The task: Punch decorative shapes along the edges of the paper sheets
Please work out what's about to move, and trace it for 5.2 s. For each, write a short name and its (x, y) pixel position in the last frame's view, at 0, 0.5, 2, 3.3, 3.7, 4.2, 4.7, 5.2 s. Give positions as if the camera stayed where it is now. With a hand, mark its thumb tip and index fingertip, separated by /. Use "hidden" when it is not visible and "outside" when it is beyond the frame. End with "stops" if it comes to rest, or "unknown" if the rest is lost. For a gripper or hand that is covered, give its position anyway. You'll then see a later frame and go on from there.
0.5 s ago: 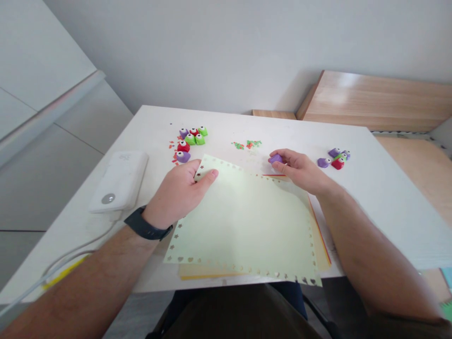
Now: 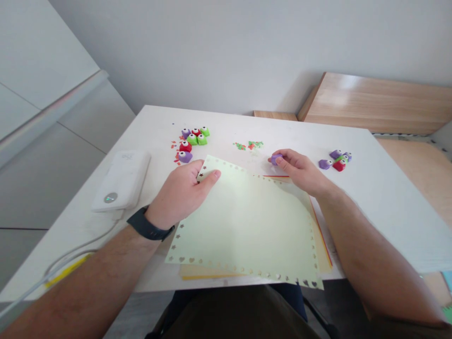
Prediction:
purple craft punch: (275, 160) (279, 158) (288, 157) (277, 159) (281, 157) (277, 157) (272, 162) (278, 153)
right hand: (276, 160)/(271, 159) (275, 160)/(274, 157) (292, 142)/(281, 160) (276, 160)/(277, 157) (281, 158)/(281, 155) (279, 160)/(276, 155) (274, 163)/(270, 158) (282, 152)/(276, 152)

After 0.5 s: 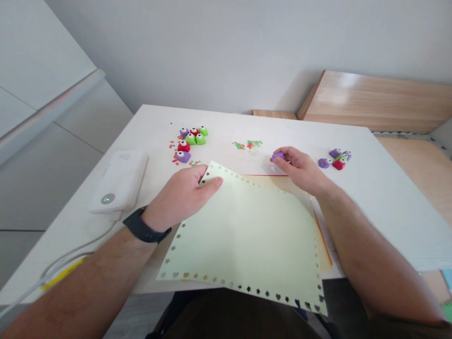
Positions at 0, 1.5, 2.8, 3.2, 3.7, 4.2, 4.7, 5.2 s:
purple craft punch: (278, 157) (287, 156) (276, 159) (280, 156) (276, 156) (271, 161) (277, 152) (280, 155)
right hand: (274, 159)/(273, 157) (291, 141)/(281, 159) (275, 159)/(276, 156) (280, 157)/(280, 154) (278, 159)/(275, 154) (273, 163)/(269, 157) (281, 151)/(275, 151) (286, 152)/(275, 153)

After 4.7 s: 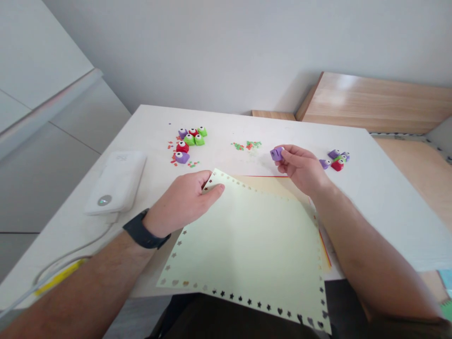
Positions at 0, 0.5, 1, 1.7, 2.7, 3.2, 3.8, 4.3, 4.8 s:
light green paper sheet with punched edges: (247, 245) (248, 245) (246, 245) (247, 241) (248, 252) (247, 254) (250, 240) (248, 227) (246, 222)
purple craft punch: (277, 153) (280, 157) (306, 146) (316, 152) (313, 158) stops
purple craft punch: (182, 158) (182, 158) (182, 158) (182, 158) (174, 160) (170, 152) (261, 165) (285, 171) (295, 173)
left hand: (224, 186)/(208, 195) (224, 186)/(208, 195) (224, 186)/(209, 195) (222, 185)/(211, 192) (223, 187)/(216, 194) (222, 186)/(218, 192) (221, 179)/(206, 189) (217, 174)/(210, 180) (217, 170)/(211, 174)
right hand: (281, 152)/(275, 152) (286, 153)/(275, 154) (306, 146)/(307, 144) (307, 151)/(310, 147) (185, 162)/(180, 155) (182, 152)/(182, 148) (269, 167)/(271, 161) (286, 174)/(287, 168) (292, 178)/(290, 167)

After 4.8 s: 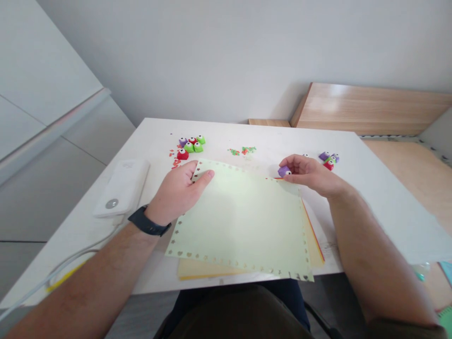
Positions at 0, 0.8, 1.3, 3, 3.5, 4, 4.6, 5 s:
light green paper sheet with punched edges: (242, 220) (238, 216) (233, 219) (204, 136) stops
purple craft punch: (284, 171) (283, 180) (279, 186) (271, 170) stops
left hand: (213, 172)/(208, 177) (211, 170)/(208, 172) (205, 164)/(201, 165) (198, 157)/(197, 153) unknown
right hand: (283, 178)/(281, 168) (281, 185)/(276, 178) (278, 191)/(269, 184) (273, 169)/(269, 164) (270, 174)/(267, 166) (269, 175)/(266, 167) (266, 181)/(265, 172) (267, 181)/(267, 169)

